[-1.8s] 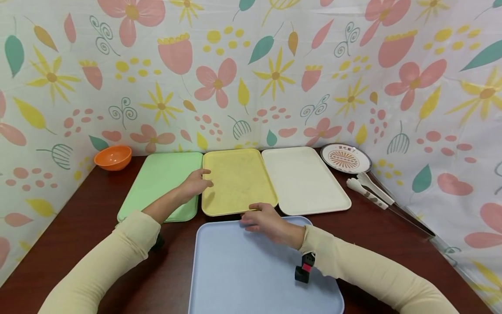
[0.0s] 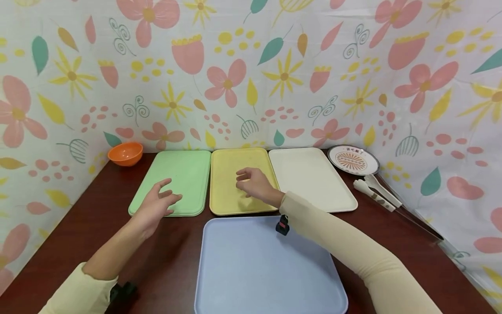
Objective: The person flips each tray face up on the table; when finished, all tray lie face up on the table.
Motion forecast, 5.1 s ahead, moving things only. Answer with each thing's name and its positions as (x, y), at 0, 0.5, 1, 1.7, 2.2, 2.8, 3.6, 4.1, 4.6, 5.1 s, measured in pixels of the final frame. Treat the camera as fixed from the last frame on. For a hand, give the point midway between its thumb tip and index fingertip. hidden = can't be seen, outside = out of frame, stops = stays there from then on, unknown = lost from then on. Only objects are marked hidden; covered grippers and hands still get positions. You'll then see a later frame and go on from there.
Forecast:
green tray: (173, 181) (173, 181) (173, 181) (170, 183) (162, 191) (159, 193) (157, 194) (153, 197) stops
left hand: (183, 186) (160, 196) (143, 199) (138, 203) (123, 208) (131, 213) unknown
right hand: (245, 180) (226, 169) (208, 176) (206, 184) (198, 196) (204, 174) (204, 167) (201, 170) (198, 174) (198, 174)

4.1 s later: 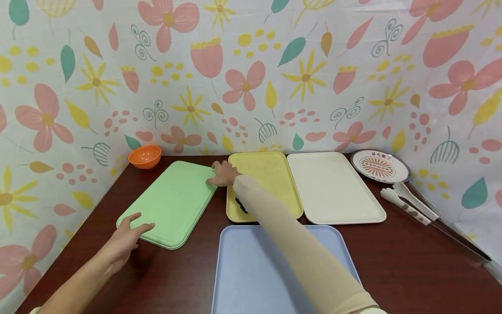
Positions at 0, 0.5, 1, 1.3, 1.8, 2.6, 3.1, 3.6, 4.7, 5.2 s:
green tray: (170, 201) (171, 202) (171, 204) (172, 204) (171, 206) (165, 202) (165, 198) (168, 192) (171, 185) (171, 182)
left hand: (153, 218) (147, 216) (142, 216) (143, 217) (137, 219) (126, 215) (124, 212) (126, 204) (118, 188) (117, 185)
right hand: (217, 174) (215, 177) (214, 178) (213, 177) (214, 178) (212, 171) (212, 169) (217, 164) (227, 153) (229, 147)

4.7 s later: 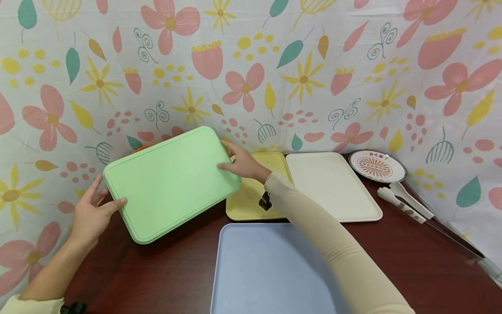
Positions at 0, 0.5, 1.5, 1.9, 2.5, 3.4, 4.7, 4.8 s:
green tray: (173, 183) (172, 181) (167, 167) (169, 171) (175, 167) (182, 178) (179, 200) (178, 199)
left hand: (121, 185) (120, 183) (112, 178) (113, 181) (122, 179) (146, 199) (162, 232) (163, 233)
right hand: (226, 152) (229, 146) (234, 136) (236, 143) (240, 149) (243, 155) (231, 169) (230, 169)

